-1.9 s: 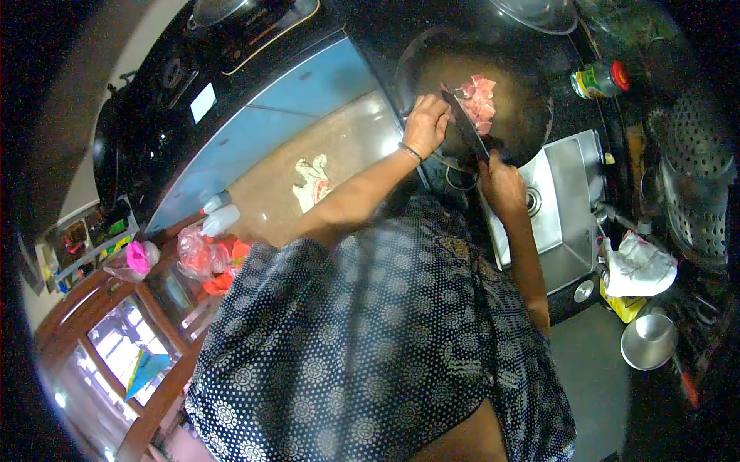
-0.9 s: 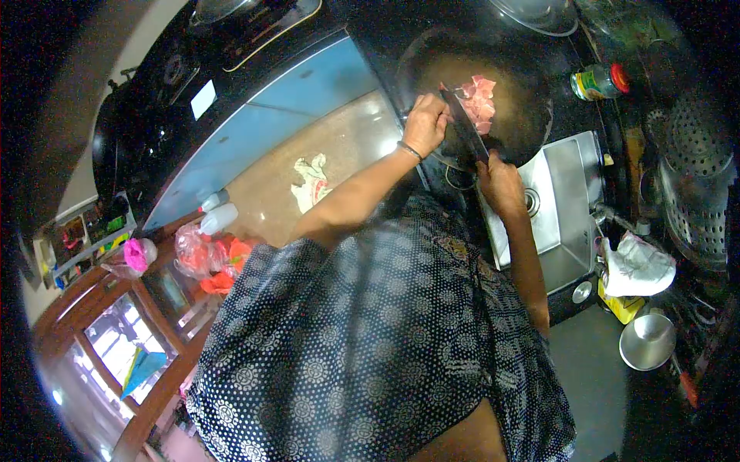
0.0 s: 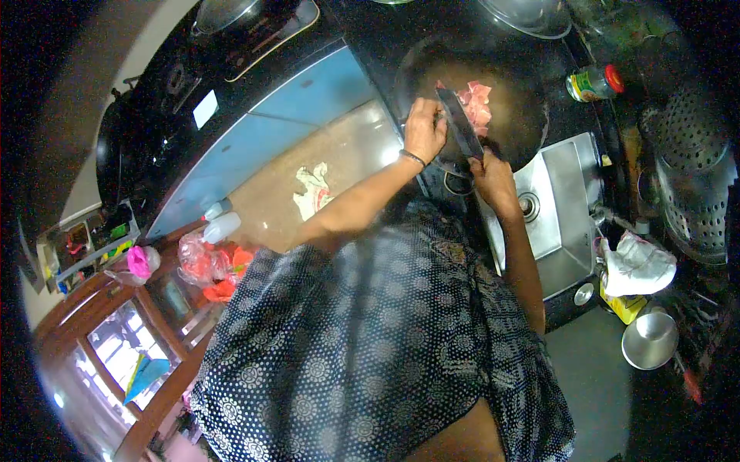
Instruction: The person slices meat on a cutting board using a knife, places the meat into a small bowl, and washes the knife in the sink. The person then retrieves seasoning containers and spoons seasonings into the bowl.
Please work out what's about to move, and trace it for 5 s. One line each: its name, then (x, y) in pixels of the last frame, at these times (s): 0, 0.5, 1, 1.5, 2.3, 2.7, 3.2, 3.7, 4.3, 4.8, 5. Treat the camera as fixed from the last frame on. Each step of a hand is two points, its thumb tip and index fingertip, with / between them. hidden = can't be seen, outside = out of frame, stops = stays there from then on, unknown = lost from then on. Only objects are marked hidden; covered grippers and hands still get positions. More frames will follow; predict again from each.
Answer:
steel cleaver knife: (462, 128) (475, 129) (468, 135) (468, 131) (464, 125) (476, 145) (486, 155) (493, 163) (518, 176) (507, 166) (505, 168)
raw meat slices: (475, 105) (475, 105) (475, 105) (475, 105) (475, 105) (475, 105) (475, 105) (475, 105) (473, 113) (460, 115) (460, 115)
left hand: (442, 120)/(440, 111) (445, 120)/(446, 114) (445, 119)/(447, 116) (448, 118)/(447, 114) (446, 120)/(447, 115) (445, 117)/(448, 96) (452, 130)/(467, 110) (484, 186)/(499, 150) (462, 123)/(465, 101) (500, 39)/(497, 41) (518, 5)/(514, 6)
right hand: (470, 159)/(479, 152) (481, 161)/(490, 158) (478, 167)/(488, 160) (480, 164)/(490, 160) (473, 154)/(480, 152) (491, 184)/(499, 177) (502, 193)/(516, 179) (497, 192)/(514, 176) (523, 217)/(541, 212) (512, 202)/(528, 202) (507, 204)/(524, 202)

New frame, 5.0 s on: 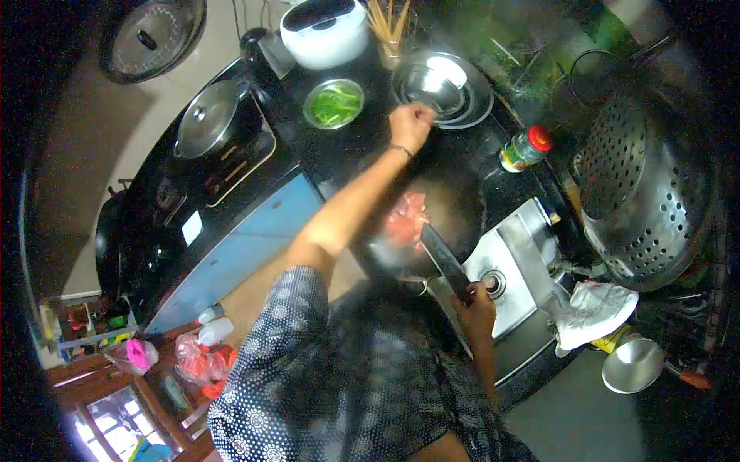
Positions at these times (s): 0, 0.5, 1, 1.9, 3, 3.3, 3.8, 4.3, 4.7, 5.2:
steel cleaver knife: (447, 264) hidden hidden (445, 259) (452, 254) (444, 265) (418, 258) (424, 213) (431, 199) (439, 240)
raw meat slices: (407, 221) (407, 221) (407, 221) (407, 221) (407, 221) (414, 225) (417, 228) (417, 169) (396, 161) (396, 161)
small white bowl: hidden hidden hidden (493, 150) (396, 160) stops
left hand: (431, 110)/(428, 112) (444, 59)/(426, 51) (436, 63)/(425, 60) (474, 141)/(467, 138) (394, 200)/(378, 191) (401, 251)/(404, 200) (408, 238)/(403, 210) (406, 178)/(399, 157) (390, 200)/(378, 185) (396, 251)/(394, 243)
right hand: (455, 296)/(470, 290) (449, 285)/(462, 281) (443, 280)/(457, 274) (446, 287)/(458, 286) (458, 281)/(460, 286) (447, 286)/(447, 287) (420, 276)/(421, 279) (428, 226)/(427, 231) (435, 220)/(436, 223) (443, 264)/(445, 266)

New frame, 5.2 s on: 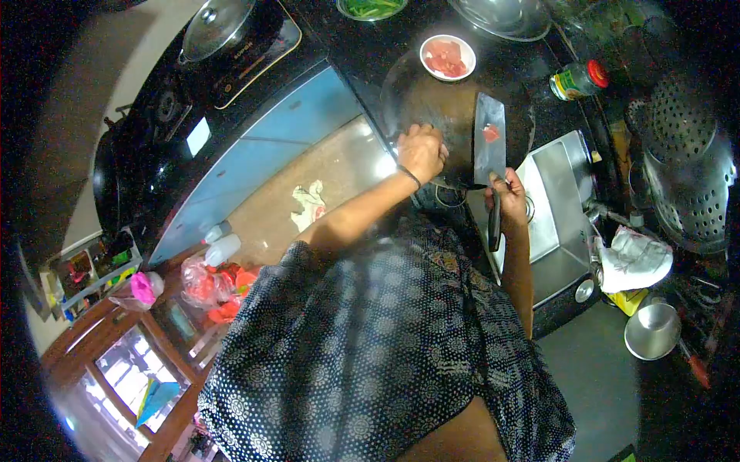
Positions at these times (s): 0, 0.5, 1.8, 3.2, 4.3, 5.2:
steel cleaver knife: (490, 147) (486, 139) (514, 119) (561, 233) (547, 243) (551, 136)
left hand: (439, 153)/(437, 144) (467, 108)/(458, 109) (442, 69)/(413, 49) (554, 245)/(554, 247) (509, 259)/(522, 243) (520, 185)/(527, 168)
right hand: (493, 173)/(493, 176) (488, 168)/(489, 167) (505, 161)/(511, 148) (601, 236)/(602, 232) (605, 237)/(605, 232) (520, 213)/(522, 203)

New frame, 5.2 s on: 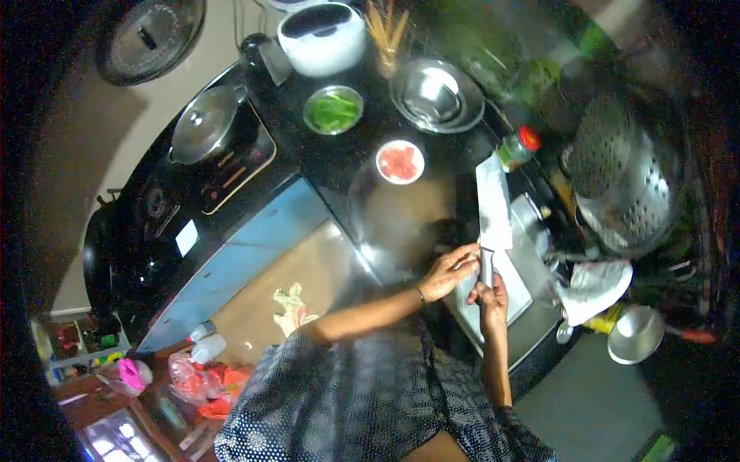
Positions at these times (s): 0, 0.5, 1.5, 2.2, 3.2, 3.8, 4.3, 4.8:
steel cleaver knife: (494, 214) (475, 55) outside outside hidden hidden hidden hidden
raw meat slices: (399, 162) (399, 162) (399, 162) (399, 162) hidden (321, 151) (221, 209) (181, 268)
small white bowl: (400, 162) (400, 162) (400, 162) (400, 162) hidden (322, 152) (222, 211) (180, 268)
left hand: (474, 263)/(479, 247) (378, 225)/(382, 224) (376, 222)/(381, 218) (379, 177)/(377, 169) unknown
right hand: (479, 285)/(480, 277) (469, 65)/(476, 63) outside outside unknown

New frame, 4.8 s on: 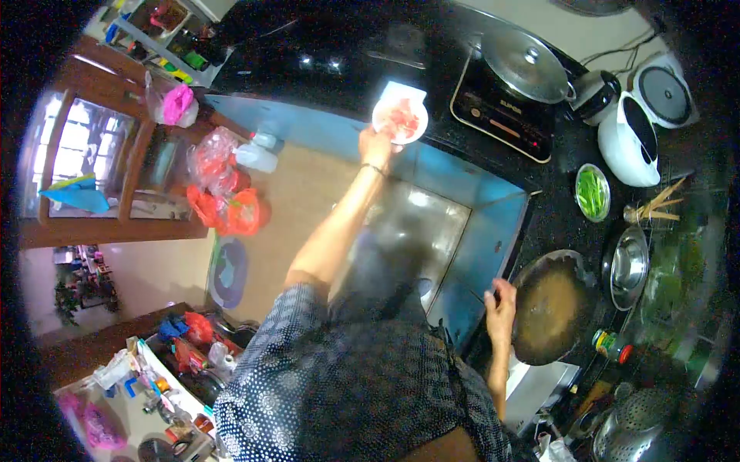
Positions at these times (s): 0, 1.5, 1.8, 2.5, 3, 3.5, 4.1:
raw meat slices: (400, 119) (352, 70) stops
small white bowl: (400, 119) (349, 68) stops
clear seasoning box with white lid: hidden outside outside outside hidden (167, 65) (208, 69)
small seasoning spoon: hidden hidden hidden hidden hidden (170, 51) (202, 54)
left hand: (388, 124)/(393, 122) (211, 55)/(215, 62) (100, 39)/(102, 40) (129, 1)/(131, 0) unknown
right hand: (490, 293)/(498, 280) (360, 148)/(361, 148) (337, 164)/(336, 163) (292, 163)/(295, 162) (291, 152)/(293, 149) (206, 56)/(210, 56) (205, 51)/(209, 47)

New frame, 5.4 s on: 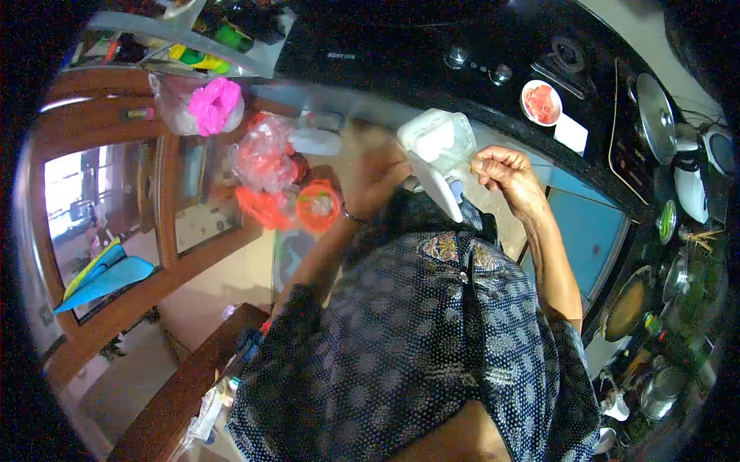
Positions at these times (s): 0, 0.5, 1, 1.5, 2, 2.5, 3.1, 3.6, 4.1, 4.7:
clear seasoning box with white lid: (436, 146) (462, 153) (483, 146) (493, 129) (492, 125) (490, 125) (486, 137) (326, 64) hidden hidden
small seasoning spoon: (459, 161) (471, 170) (506, 169) (543, 133) (562, 108) (560, 109) (520, 139) hidden hidden hidden
left hand: (407, 169)/(407, 169) (434, 174)/(429, 175) (459, 163)/(454, 163) (474, 140)/(473, 144) (473, 138)/(474, 143) (469, 141)/(469, 145) (457, 148)/(459, 155) (249, 117)/(287, 139) unknown
right hand: (476, 162)/(471, 163) (495, 178)/(488, 179) (529, 172)/(523, 171) (568, 151)/(564, 155) (575, 125)/(572, 125) (571, 125)/(573, 121) (533, 153)/(536, 156) (452, 114)/(458, 130) (407, 156)/(414, 163) (413, 169)/(418, 175)

